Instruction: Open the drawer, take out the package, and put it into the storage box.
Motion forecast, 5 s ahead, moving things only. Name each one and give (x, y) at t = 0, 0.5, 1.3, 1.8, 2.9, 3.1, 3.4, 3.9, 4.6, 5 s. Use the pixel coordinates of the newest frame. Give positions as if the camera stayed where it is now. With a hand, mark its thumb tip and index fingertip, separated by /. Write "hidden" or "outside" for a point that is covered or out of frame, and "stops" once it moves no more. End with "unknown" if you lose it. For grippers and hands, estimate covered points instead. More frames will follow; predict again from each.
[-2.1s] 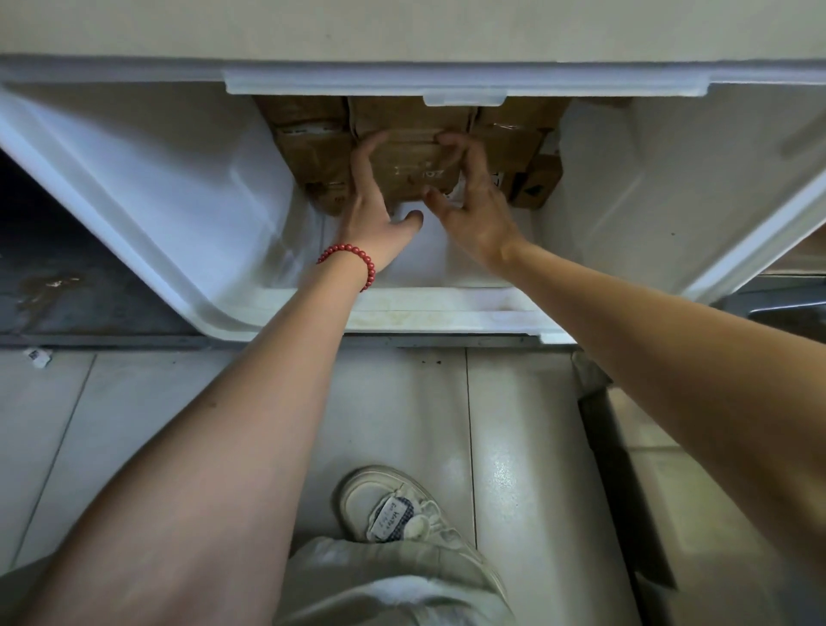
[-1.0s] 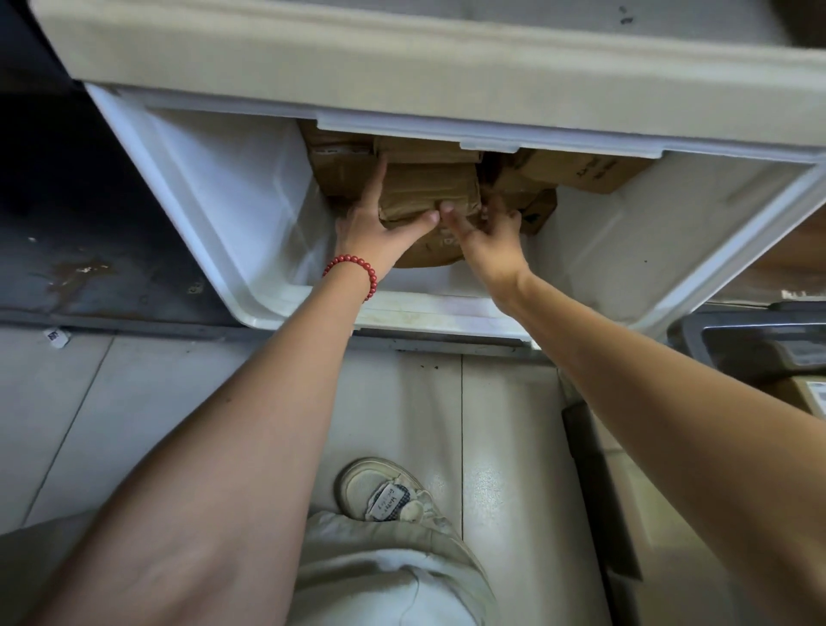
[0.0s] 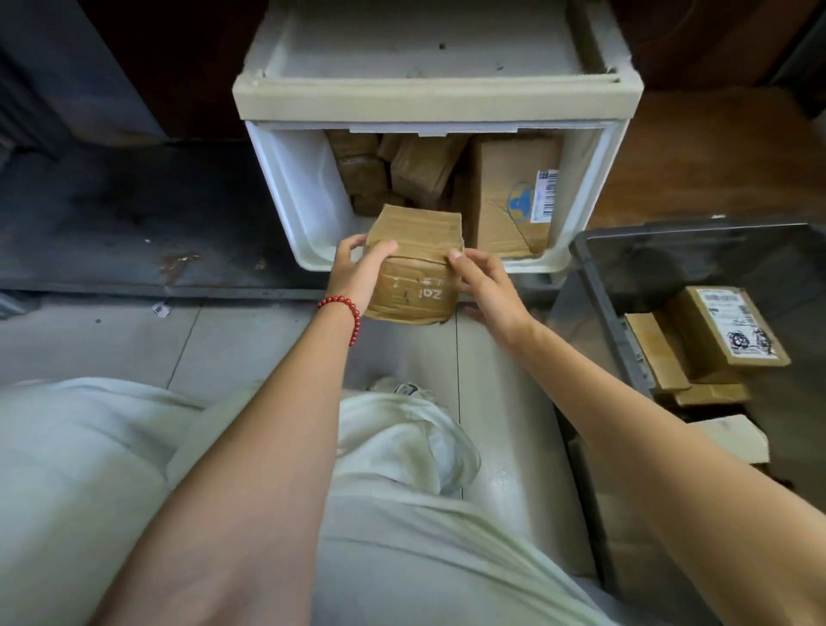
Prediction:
worn cardboard box with small white sticker: (413, 265) (459, 307) (482, 302) (505, 284) (726, 377) (691, 387) (618, 359) (616, 334) (645, 338) (645, 338)
left hand: (395, 239)/(375, 238) (429, 279)/(429, 292) (477, 299)/(450, 266) (502, 266)/(455, 250) (769, 332)/(760, 277) (726, 333)/(720, 283) (654, 302)/(670, 268) (539, 275)/(531, 247) (471, 259)/(461, 217) (487, 233)/(465, 194)
right hand: (452, 254)/(456, 252) (541, 295)/(552, 290) (552, 321)/(562, 318) (600, 293)/(592, 285) (796, 399)/outside (748, 391)/(806, 429) (654, 372)/(673, 393) (672, 342)/(665, 351) (531, 257)/(553, 228) (511, 235)/(550, 214)

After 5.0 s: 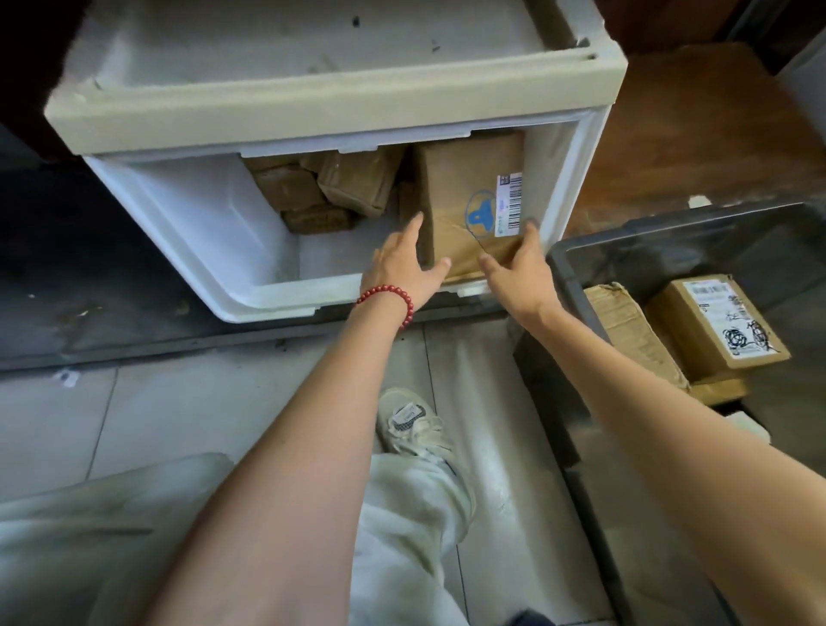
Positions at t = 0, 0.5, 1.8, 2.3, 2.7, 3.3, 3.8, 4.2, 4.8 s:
cardboard box with blue logo: (472, 204) (444, 217) (492, 320) (518, 301) (537, 308) (551, 260) (632, 269) (764, 322) (819, 434)
left hand: (446, 257)/(414, 209) (439, 261)/(398, 233) (412, 284)/(420, 293) (474, 289)/(424, 253) (532, 335)/(449, 270) (484, 279)/(458, 243) (629, 262)/(587, 217) (824, 302)/(766, 263) outside
right hand: (476, 257)/(518, 222) (478, 268)/(489, 261) (597, 345)/(622, 313) (599, 356)/(633, 325) (649, 343)/(698, 311) (711, 333)/(708, 278) outside/(821, 305) outside outside

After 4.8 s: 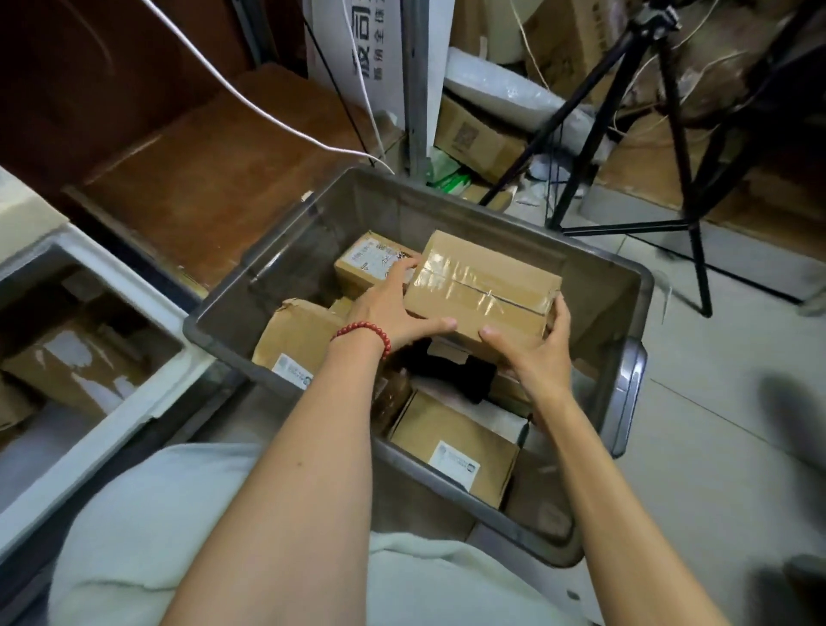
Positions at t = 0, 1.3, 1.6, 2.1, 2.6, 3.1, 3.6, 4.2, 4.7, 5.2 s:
cardboard box with blue logo: (483, 292) (524, 339) (526, 330) (532, 316) stops
taped cardboard box with large shipping label: outside outside outside outside outside outside outside outside outside (57, 511)
left hand: (455, 320)/(417, 261) (488, 328)/(475, 299) (425, 316)/(408, 301) (262, 355)/(241, 347) (90, 507)/(70, 498) outside (3, 456)/outside outside outside outside
right hand: (482, 330)/(550, 290) (521, 343)/(546, 326) (473, 341)/(488, 327) (309, 363)/(320, 341) (181, 441)/(189, 411) (77, 432)/(63, 374) (28, 387)/outside (71, 443)/(38, 378) (65, 501)/(44, 410) (181, 458)/(152, 411)

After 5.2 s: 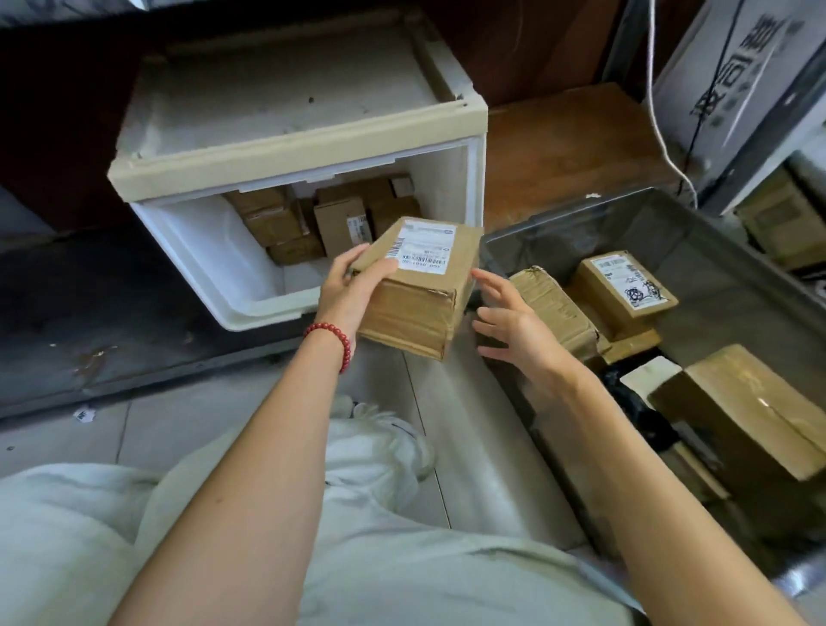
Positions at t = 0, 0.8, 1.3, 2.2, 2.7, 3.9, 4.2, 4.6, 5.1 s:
taped cardboard box with large shipping label: (416, 284) (519, 256) (535, 243) (546, 221) (570, 230) (720, 298) (731, 346) (704, 390) (682, 451)
left hand: (400, 256)/(379, 243) (453, 221)/(438, 224) (446, 203)/(444, 215) (492, 235)/(464, 208) (484, 213)/(474, 223) (669, 257)/(649, 230) (693, 304)/(668, 288) (655, 352)/(665, 318) (642, 421)/(655, 388)
right hand: (474, 304)/(472, 266) (584, 263)/(586, 260) (614, 242)/(614, 238) (625, 243)/(633, 232) (687, 214)/(647, 212) (746, 316)/(801, 300) (747, 368)/(754, 368) (713, 401)/(707, 397) (661, 437)/(672, 420)

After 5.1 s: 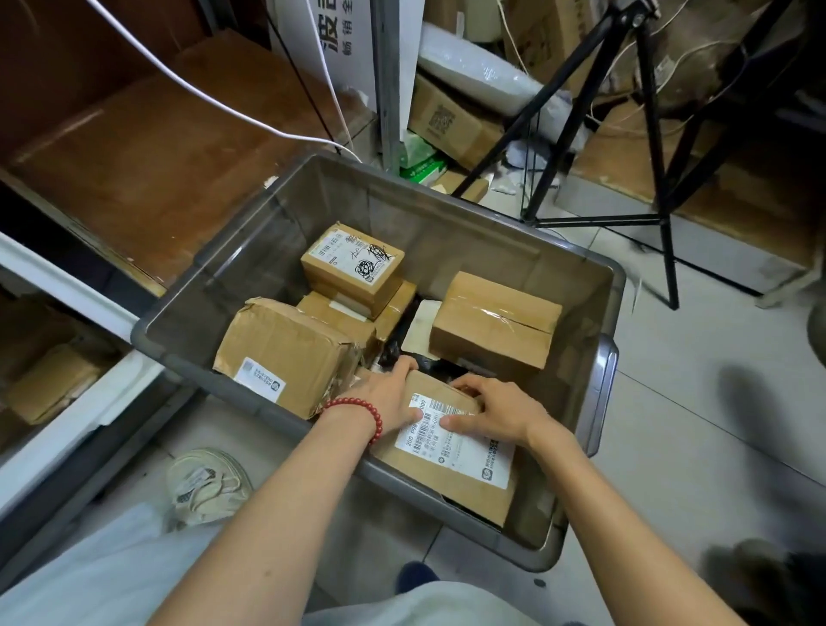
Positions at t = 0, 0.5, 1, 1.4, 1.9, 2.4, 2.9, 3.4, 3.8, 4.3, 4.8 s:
taped cardboard box with large shipping label: (449, 441) (434, 440) (436, 443) (422, 445) stops
slim cardboard box with torn label: (52, 383) (52, 383) (52, 383) (52, 383) (52, 383) (52, 383) (20, 396) outside (95, 434) (127, 387) (104, 399)
left hand: (419, 410)/(416, 365) (408, 424)/(407, 368) (386, 376)/(381, 354) (217, 364)/(203, 334) outside (8, 448)/outside (25, 435)/outside outside (76, 527)/outside (3, 469)/outside (20, 467)/outside
right hand: (437, 419)/(442, 385) (452, 458)/(442, 387) (425, 432)/(425, 371) (292, 350)/(297, 318) (53, 442)/(64, 410) (67, 413)/(74, 360) outside/(37, 366) (51, 469)/(35, 403) (206, 457)/(213, 365) (201, 396)/(236, 311) (170, 464)/(195, 352)

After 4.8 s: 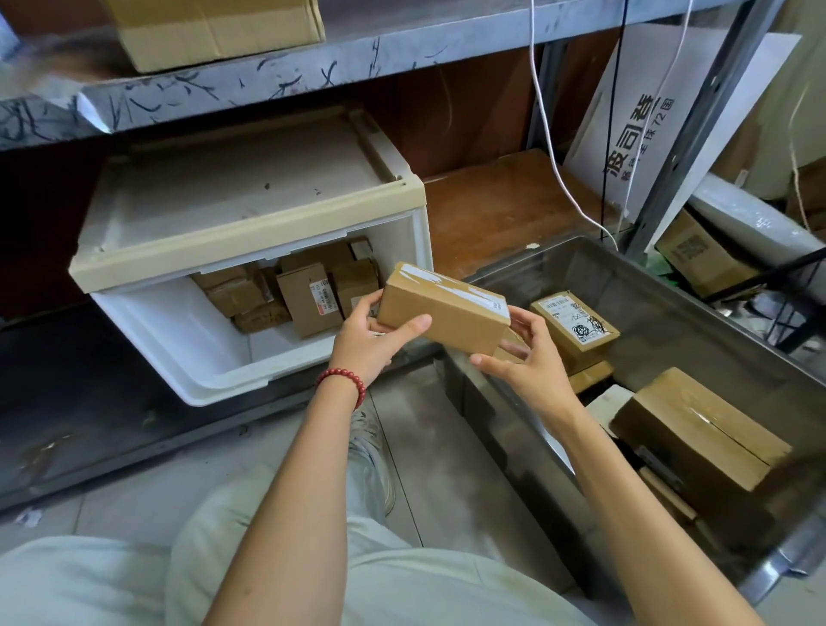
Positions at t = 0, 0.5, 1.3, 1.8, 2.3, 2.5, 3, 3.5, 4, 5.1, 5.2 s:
slim cardboard box with torn label: (444, 310) (455, 305) (549, 310) (585, 316) (549, 329) (542, 325) (545, 327) (545, 327) (545, 327) hidden hidden
left hand: (424, 313)/(387, 289) (429, 319)/(396, 298) (525, 279)/(501, 254) (582, 284)/(570, 267) (550, 329)/(541, 315) (541, 331)/(531, 318) (468, 311)/(462, 305) (327, 358)/(319, 342) (309, 346)/(298, 327) (305, 346)/(298, 328) (304, 352)/(297, 333)
right hand: (468, 357)/(503, 306) (478, 336)/(513, 296) (571, 334)/(606, 315) (603, 333)/(637, 324) (557, 348)/(587, 339) (559, 342)/(584, 336) (518, 335)/(521, 327) (391, 333)/(393, 321) (350, 322)/(353, 296) (370, 306)/(351, 268) (369, 301)/(349, 265)

